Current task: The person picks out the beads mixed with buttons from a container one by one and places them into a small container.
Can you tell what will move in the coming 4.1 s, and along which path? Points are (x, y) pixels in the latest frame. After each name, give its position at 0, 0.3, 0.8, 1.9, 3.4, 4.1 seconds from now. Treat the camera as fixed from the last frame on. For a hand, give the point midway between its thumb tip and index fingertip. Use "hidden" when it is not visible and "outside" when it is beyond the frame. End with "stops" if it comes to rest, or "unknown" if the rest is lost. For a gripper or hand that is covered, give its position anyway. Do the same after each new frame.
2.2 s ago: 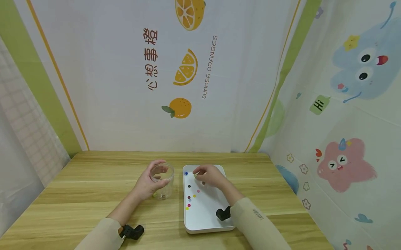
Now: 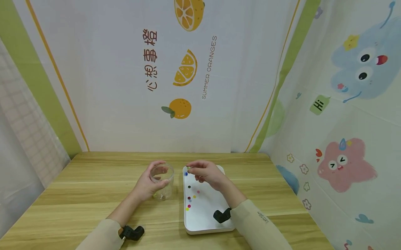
light green bead: (189, 168) (186, 166) (181, 162) (169, 165) hidden hidden
right hand: (185, 169) (182, 167) (176, 164) (165, 166) (183, 165) (191, 162)

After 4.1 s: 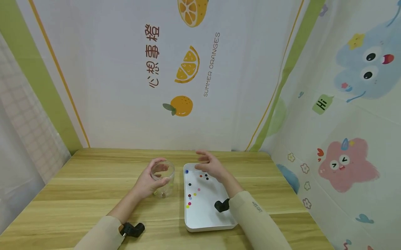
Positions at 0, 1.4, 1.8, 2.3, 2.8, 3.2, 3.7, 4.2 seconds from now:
blue bead: (187, 172) (187, 173) (188, 173) (192, 170) (193, 168) (193, 168) (193, 167) (189, 162)
right hand: (192, 160) (184, 178) (185, 177) (188, 171) (190, 170) (189, 171) (189, 169) (185, 164)

